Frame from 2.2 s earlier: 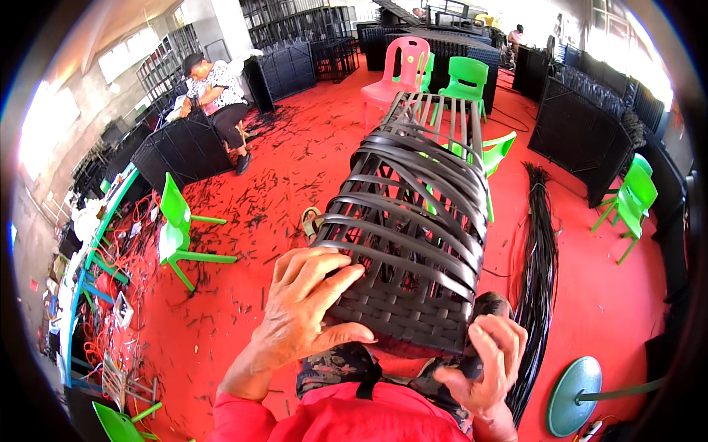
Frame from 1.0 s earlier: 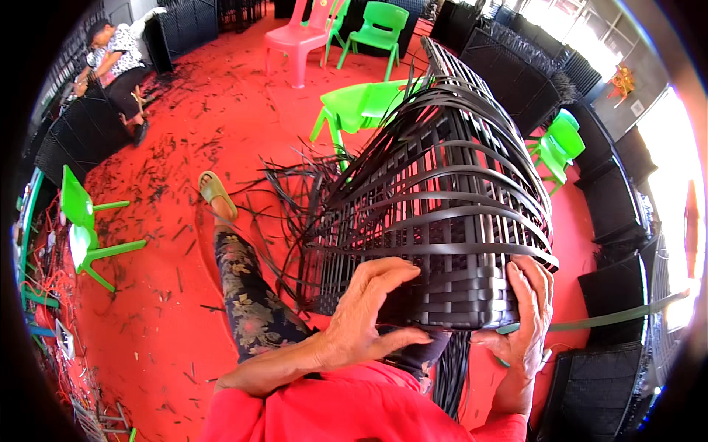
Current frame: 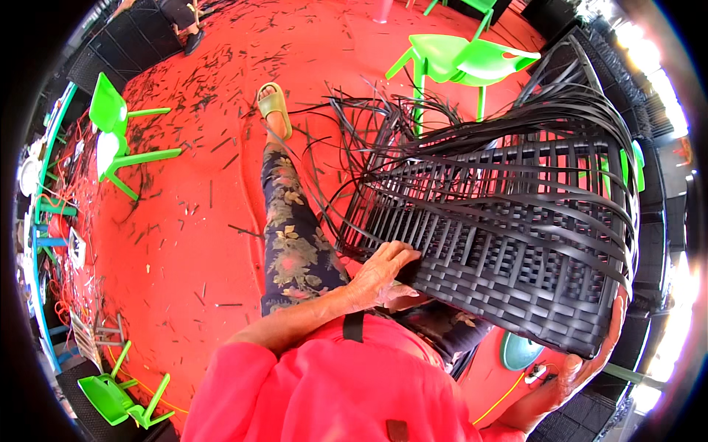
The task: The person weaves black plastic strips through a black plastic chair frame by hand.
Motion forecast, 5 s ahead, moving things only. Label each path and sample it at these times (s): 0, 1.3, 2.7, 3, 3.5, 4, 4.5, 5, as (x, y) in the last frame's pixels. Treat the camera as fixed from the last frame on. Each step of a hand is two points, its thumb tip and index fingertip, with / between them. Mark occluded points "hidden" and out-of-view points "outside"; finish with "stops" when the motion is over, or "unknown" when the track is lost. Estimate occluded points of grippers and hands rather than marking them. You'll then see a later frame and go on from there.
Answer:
partly woven black chair frame: (498, 215) (479, 173) (475, 118) (472, 123) (443, 124) (429, 132) stops
long black plastic strip: hidden hidden (526, 262) (523, 263) (272, 121) (302, 31) hidden hidden
left hand: (413, 292)/(419, 250) (352, 218)/(364, 194) (501, 243)/(544, 244) (494, 242)/(554, 242) unknown
right hand: (576, 355)/(620, 293) (519, 320)/(592, 261) (481, 324)/(527, 263) (467, 333)/(510, 269) (460, 297)/(483, 265) (527, 271)/(529, 249) unknown

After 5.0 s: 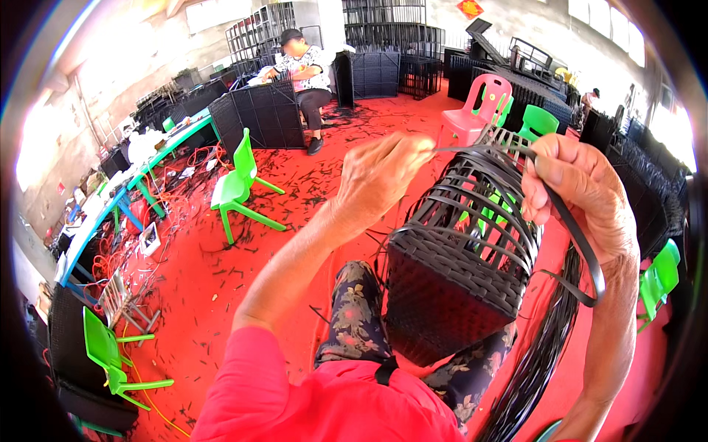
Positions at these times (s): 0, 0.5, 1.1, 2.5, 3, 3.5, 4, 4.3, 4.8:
partly woven black chair frame: (465, 249) (465, 249) (465, 249) (465, 249) (465, 249) (477, 226) (472, 227) (468, 232) (474, 229)
long black plastic strip: (548, 188) (569, 231) (404, 165) (585, 301) (555, 302) (526, 308) (513, 323) (543, 290) (542, 299)
left hand: (422, 160)/(429, 146) (377, 246)/(382, 251) (296, 113)/(302, 101) (546, 367)/(565, 350) (490, 344)/(507, 335) (495, 286)/(500, 265) (513, 310)/(526, 284) (509, 284)/(508, 272) (513, 278)/(509, 273)
right hand: (536, 162)/(526, 174) (557, 214)/(554, 215) (591, 310)/(596, 301) (637, 206)/(620, 186) (591, 294)/(580, 290) (513, 343)/(515, 343) (482, 341)/(485, 334) (479, 341)/(492, 320) (469, 348)/(499, 302)

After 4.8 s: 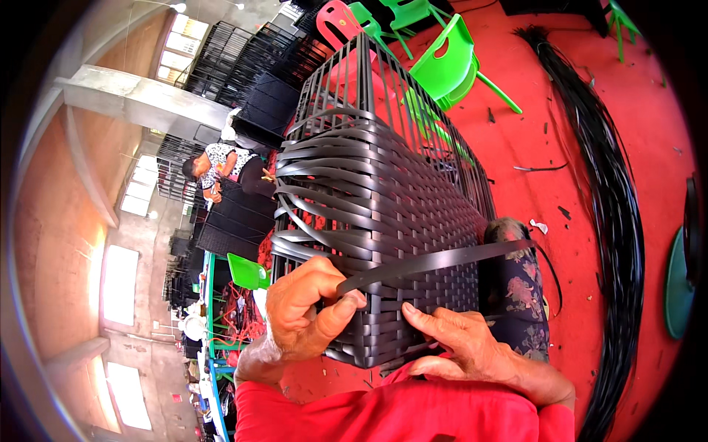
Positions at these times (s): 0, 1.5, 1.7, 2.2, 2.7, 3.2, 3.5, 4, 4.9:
partly woven black chair frame: (371, 204) (358, 199) (356, 210) (345, 216) (372, 201) (371, 196) (371, 210) (378, 201) (354, 222)
long black plastic strip: (465, 255) (378, 268) (374, 278) (324, 286) (370, 267) (365, 273) (344, 289) (363, 282) (318, 284)
left hand: (358, 298)/(357, 291) (375, 283)/(389, 262) (357, 276)/(364, 264) (303, 282)/(315, 281) (362, 273)/(374, 257) (334, 276)/(336, 272) (321, 295)/(326, 281) (348, 282)/(352, 270) (306, 288)/(305, 265)
right hand: (413, 365)/(407, 302) (396, 286)/(380, 278) (384, 281)/(368, 267) (326, 287)/(350, 282) (359, 269)/(390, 265) (379, 255)/(394, 243) (344, 281)/(374, 278) (360, 285)/(397, 274) (318, 291)/(337, 280)

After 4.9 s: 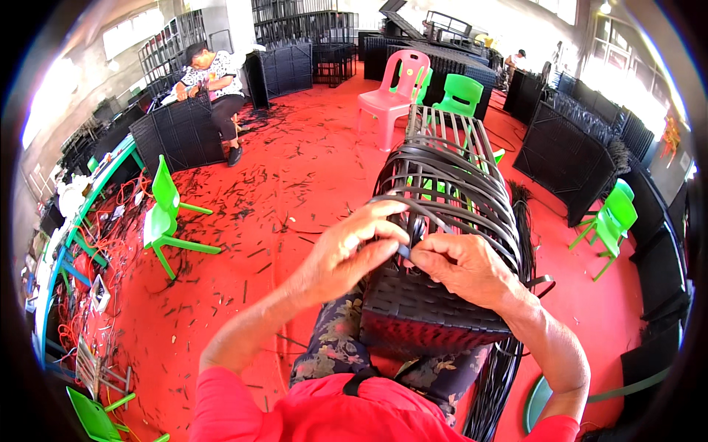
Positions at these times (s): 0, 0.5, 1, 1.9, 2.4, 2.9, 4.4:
partly woven black chair frame: (442, 227) (486, 230) (472, 226) stops
long black plastic strip: (405, 252) (457, 244) (481, 246) (460, 267) (460, 274) (455, 277) (449, 263)
left hand: (391, 249)/(398, 230) (444, 282)/(441, 233) (423, 203)/(413, 171) (440, 244)/(432, 266) (424, 257)/(405, 280) (403, 254)/(386, 277) (410, 256)/(411, 254)
right hand: (414, 258)/(416, 258) (469, 251)/(467, 248) (494, 252)/(485, 253) (476, 241)/(469, 225) (506, 224)/(492, 213) (546, 273)/(538, 260) (469, 254)/(466, 241)

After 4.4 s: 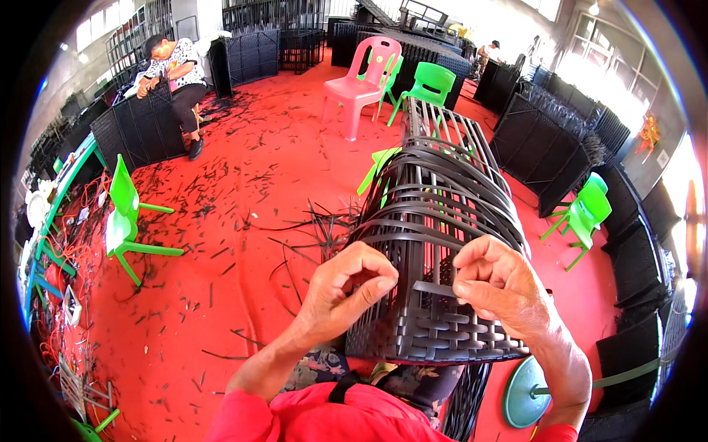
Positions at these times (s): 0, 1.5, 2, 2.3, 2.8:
long black plastic strip: (437, 290) (456, 302) (464, 302) (460, 299) (493, 299)
left hand: (391, 281)/(392, 277) (434, 293)/(422, 310) (452, 295)/(440, 309) (445, 278)/(453, 295) (476, 290)/(491, 287)
right hand: (460, 282)/(455, 264) (498, 279)/(491, 268) (479, 285)/(471, 274) (480, 299)/(476, 289) (500, 301)/(498, 283)

